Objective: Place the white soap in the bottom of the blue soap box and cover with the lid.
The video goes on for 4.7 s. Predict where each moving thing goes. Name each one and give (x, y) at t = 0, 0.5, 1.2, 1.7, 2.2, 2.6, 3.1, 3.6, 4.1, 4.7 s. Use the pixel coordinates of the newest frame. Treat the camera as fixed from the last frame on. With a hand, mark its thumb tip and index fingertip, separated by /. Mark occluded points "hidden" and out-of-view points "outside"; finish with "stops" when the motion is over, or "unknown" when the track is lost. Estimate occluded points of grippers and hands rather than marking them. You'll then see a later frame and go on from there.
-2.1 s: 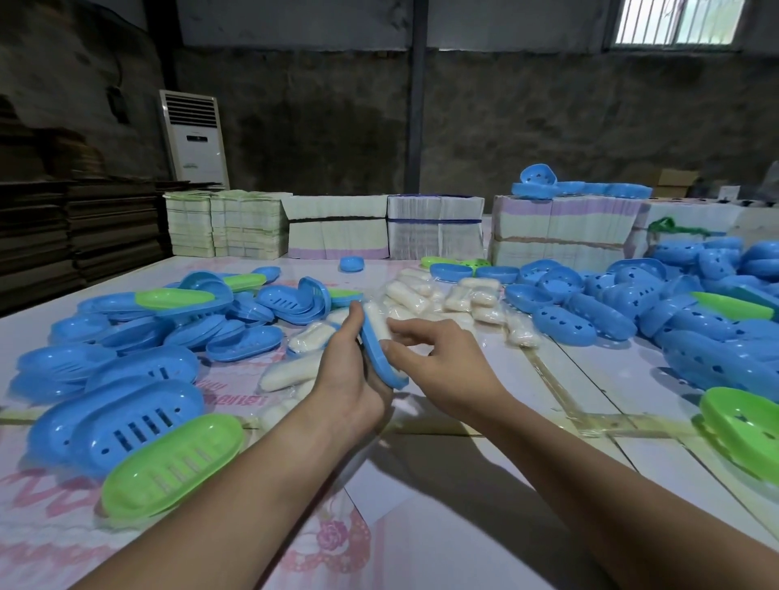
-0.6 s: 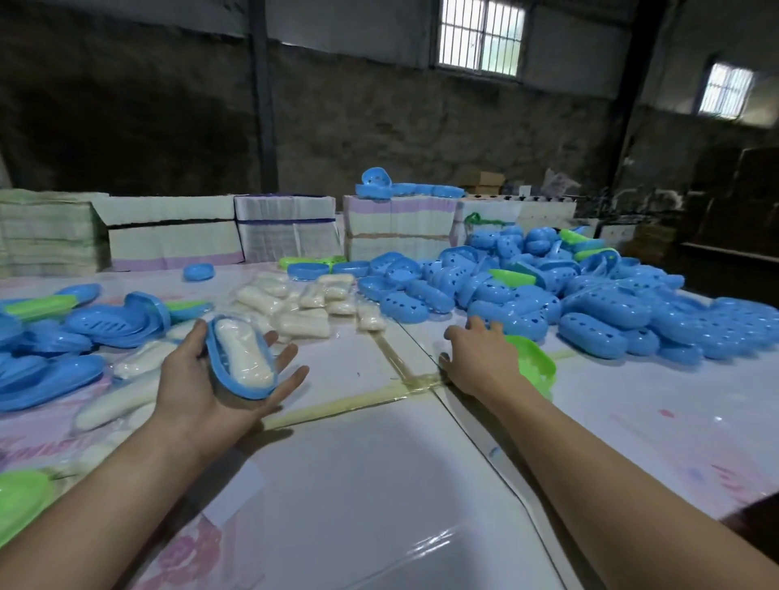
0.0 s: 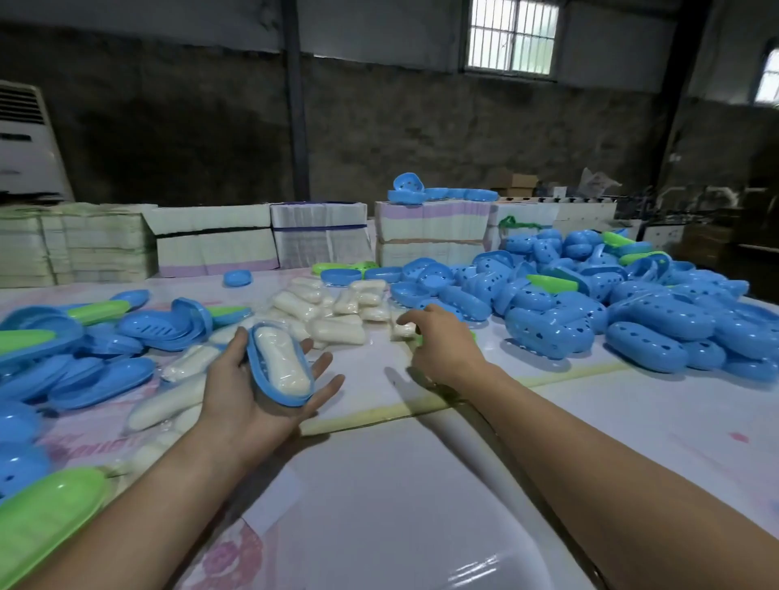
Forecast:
blue slotted soap box base: (279, 367) (277, 373) (283, 374) (277, 387) (273, 381) (273, 387) (275, 396) (272, 399) (267, 385) (271, 370)
wrapped white soap bar: (282, 360) (280, 366) (285, 366) (284, 381) hidden hidden hidden hidden hidden hidden
green perforated soap box lid: (417, 342) (328, 304) (290, 327) (271, 352) (260, 363) (264, 365) (259, 371) (258, 373) (260, 369) (268, 361)
left hand: (257, 323)/(302, 326) (252, 328)/(297, 330) (261, 321)/(305, 330) (256, 320)/(299, 333) (251, 317)/(300, 332) (259, 318)/(293, 330) (251, 322)/(289, 336) (255, 320)/(291, 337) (253, 313)/(300, 324) (240, 302)/(280, 297)
right hand: (423, 348)/(398, 317) (368, 340)/(360, 282) (309, 321)/(313, 306) (279, 342)/(287, 316) (266, 351)/(283, 310) (262, 350)/(280, 318) (258, 355)/(279, 323) (259, 350)/(279, 334) (255, 352)/(277, 318) (271, 356)/(286, 311)

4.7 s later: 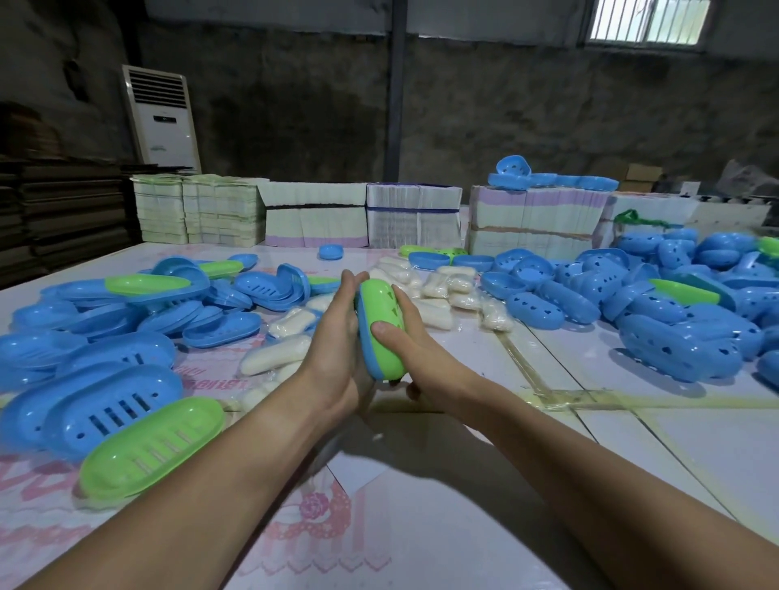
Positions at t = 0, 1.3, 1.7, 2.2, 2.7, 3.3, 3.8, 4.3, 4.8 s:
green perforated soap box lid: (385, 328) hidden hidden hidden outside hidden hidden hidden hidden
blue slotted soap box base: (223, 330) (223, 330) (223, 330) (223, 330) (223, 330) (223, 330) (250, 301) (274, 276) (316, 301)

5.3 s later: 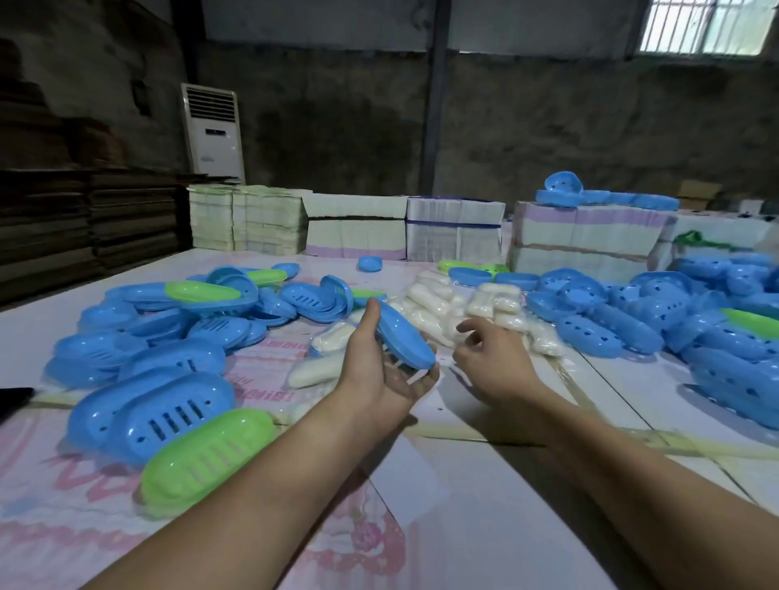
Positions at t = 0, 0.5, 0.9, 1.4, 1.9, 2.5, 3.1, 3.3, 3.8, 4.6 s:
blue slotted soap box base: (403, 336) (405, 341) (404, 339) (417, 358) (409, 364) (425, 350) (432, 362) (429, 361) (428, 360) (391, 357)
wrapped white soap bar: (460, 330) (459, 346) (454, 322) (417, 328) (411, 348) (422, 345) (427, 357) (423, 356) (422, 355) hidden
blue perforated soap box lid: (588, 336) (588, 336) (588, 336) (588, 336) (588, 336) (588, 336) (598, 335) (595, 335) (485, 290) (407, 335)
left hand: (382, 296)/(414, 323) (389, 300)/(420, 331) (384, 298)/(417, 325) (401, 304)/(438, 316) (399, 308)/(436, 322) (397, 306)/(446, 328) (407, 316)/(448, 340) (403, 313)/(445, 340) (406, 311)/(443, 333) (379, 298)/(415, 311)
right hand: (461, 346)/(459, 322) (450, 355)/(456, 323) (450, 319)/(461, 286) (412, 310)/(416, 290) (400, 320)/(403, 306) (554, 335)/(567, 314) (584, 343)/(595, 338) (580, 351)/(589, 332) (495, 287)/(493, 272) (404, 348)/(398, 288)

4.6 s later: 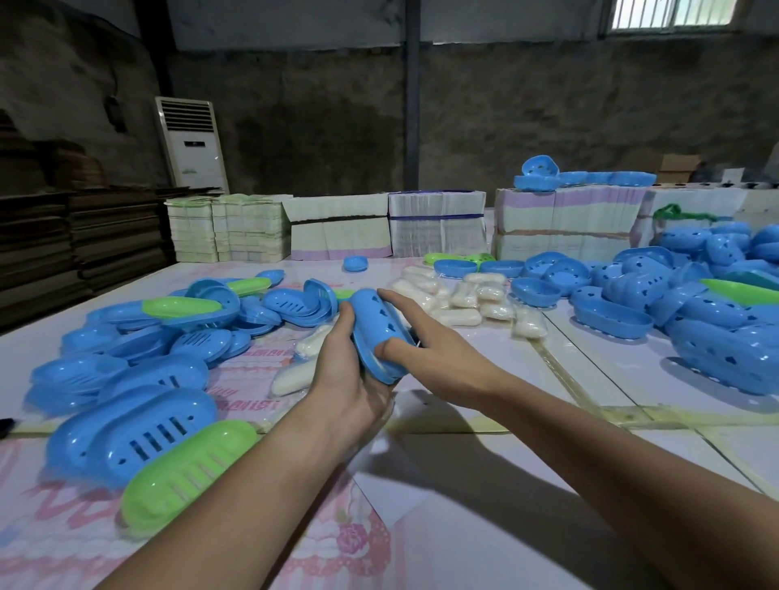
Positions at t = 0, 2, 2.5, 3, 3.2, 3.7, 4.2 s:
blue perforated soap box lid: (381, 332) outside outside outside outside hidden hidden
left hand: (354, 297)/(392, 307) (369, 328)/(399, 336) unknown
right hand: (380, 346)/(372, 286) outside outside (674, 301)/(678, 289) (508, 291)/(503, 289) (420, 334)/(407, 330) (386, 363)/(372, 350)

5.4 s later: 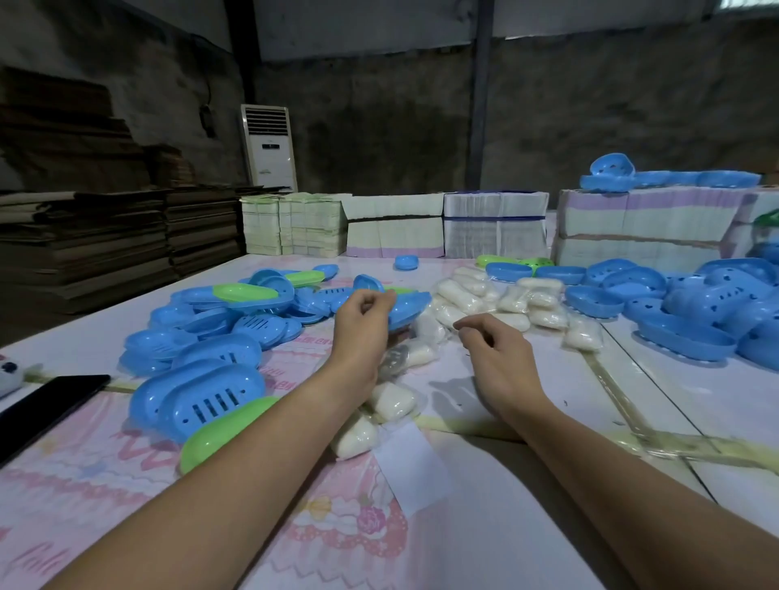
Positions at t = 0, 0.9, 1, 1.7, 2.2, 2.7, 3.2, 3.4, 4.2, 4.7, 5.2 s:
blue slotted soap box base: (405, 309) (404, 332) (407, 329) (414, 329) (435, 342) (425, 350) (440, 347) (444, 348) (458, 356) (437, 348) (432, 358)
wrapped white soap bar: (428, 326) (428, 326) (428, 326) (434, 316) (406, 295) (404, 313) (424, 331) (432, 335) (497, 338) (443, 334) (419, 344)
blue perforated soap box lid: (685, 338) (685, 338) (685, 338) (685, 338) (685, 338) (685, 338) (685, 338) (685, 338) (627, 333) (484, 288) (462, 323)
left hand: (392, 298)/(390, 299) (413, 302)/(433, 314) (397, 290)/(431, 304) (392, 300)/(434, 308) (417, 309)/(434, 304) (418, 307)/(422, 290) (417, 311)/(456, 318) (422, 312)/(460, 321) (435, 319)/(475, 331) (415, 313)/(458, 318) (421, 314)/(456, 317)
right hand: (466, 330)/(452, 330) (467, 333)/(470, 316) (470, 332)/(480, 306) (457, 334)/(467, 308) (441, 313)/(451, 286) (428, 337)/(427, 315) (466, 303)/(453, 300) (536, 320)/(540, 300) (634, 353)/(628, 329) (516, 279)/(501, 254) (445, 343)/(464, 309)

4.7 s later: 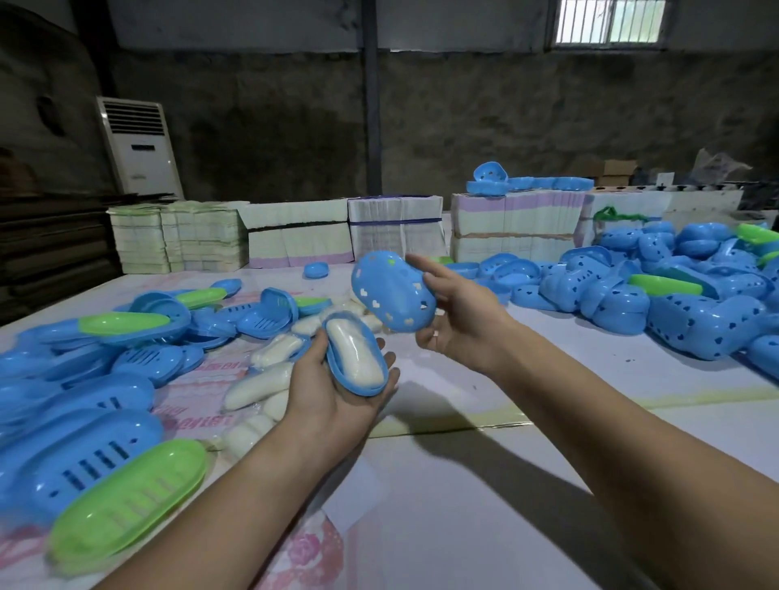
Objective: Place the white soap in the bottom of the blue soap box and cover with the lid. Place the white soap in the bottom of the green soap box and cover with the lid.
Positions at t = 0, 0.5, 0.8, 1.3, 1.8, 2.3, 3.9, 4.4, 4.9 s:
blue slotted soap box base: (354, 358) (352, 368) (362, 363) (360, 373) (353, 383) (355, 384) hidden hidden hidden
wrapped white soap bar: (355, 352) (349, 360) (361, 357) (362, 367) hidden hidden hidden hidden hidden
blue perforated soap box lid: (393, 292) (375, 329) (380, 324) (375, 341) (365, 354) (369, 360) (730, 377) (766, 362) outside
left hand: (329, 324)/(372, 324) (335, 324)/(371, 323) (345, 324)/(377, 326) (349, 323)/(377, 328) (339, 319)/(363, 322) (344, 314)/(362, 317) (351, 302)/(399, 309) unknown
right hand: (421, 282)/(405, 260) (362, 351)/(377, 315) (371, 313)/(380, 298) (362, 322)/(371, 301) (344, 330)/(361, 319) (346, 325)/(363, 322) (706, 369)/(758, 353) (759, 360)/outside (633, 297)/(639, 285)

